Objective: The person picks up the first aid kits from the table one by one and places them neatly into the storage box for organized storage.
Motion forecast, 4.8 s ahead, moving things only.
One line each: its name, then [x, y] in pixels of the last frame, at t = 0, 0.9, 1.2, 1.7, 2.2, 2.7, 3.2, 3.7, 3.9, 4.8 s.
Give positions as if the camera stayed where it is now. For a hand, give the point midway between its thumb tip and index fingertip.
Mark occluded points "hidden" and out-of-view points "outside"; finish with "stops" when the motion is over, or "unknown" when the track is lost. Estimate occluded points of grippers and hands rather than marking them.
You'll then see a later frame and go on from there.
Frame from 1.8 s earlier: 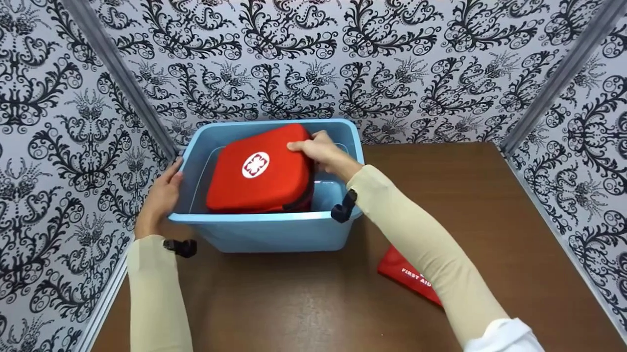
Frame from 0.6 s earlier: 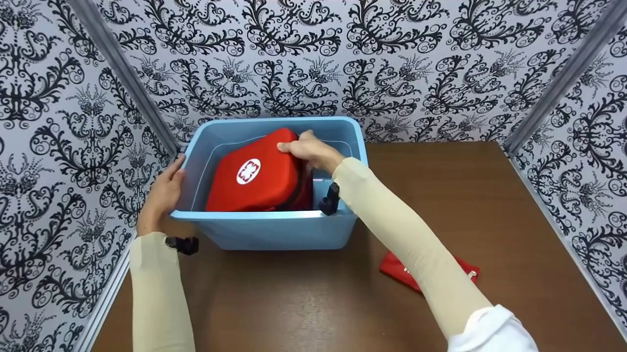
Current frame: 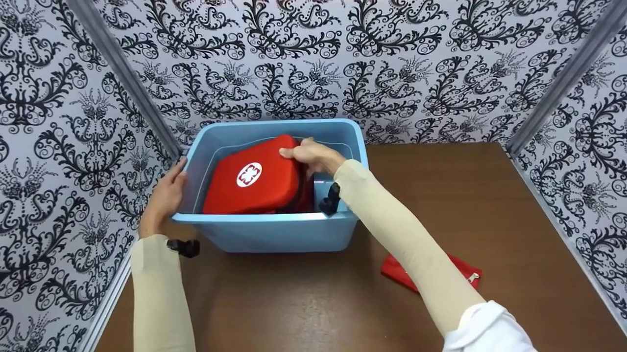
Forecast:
right hand: [286, 157] [296, 171] [297, 174] [298, 171] [296, 155] [309, 148] [329, 157] [354, 166] [367, 169] [414, 223]

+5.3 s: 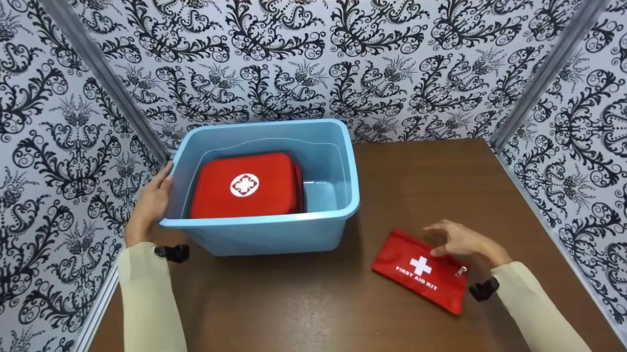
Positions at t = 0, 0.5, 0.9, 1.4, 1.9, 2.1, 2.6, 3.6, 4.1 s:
flat red first aid zipper pouch: [419, 271] [419, 271] [420, 270] [419, 264] [419, 256] [419, 253] [417, 244] [421, 231] [420, 214]
right hand: [429, 246] [453, 265] [453, 269] [453, 259] [450, 249] [448, 245] [446, 229] [452, 215] [459, 207]

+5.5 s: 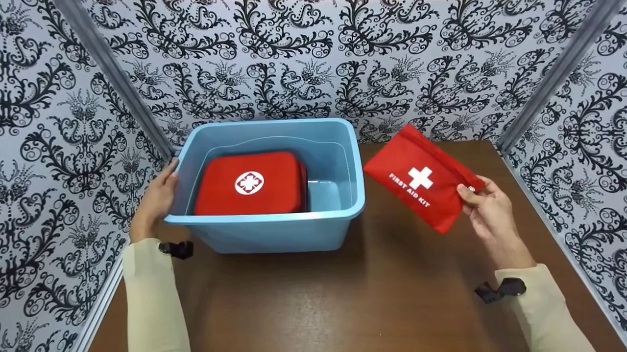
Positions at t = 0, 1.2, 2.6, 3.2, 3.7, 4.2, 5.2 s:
flat red first aid zipper pouch: [421, 178] [359, 174] [284, 162] [255, 158] [252, 173] [249, 178] [251, 181]
right hand: [465, 184] [403, 173] [325, 146] [290, 141] [281, 155] [286, 160] [290, 168]

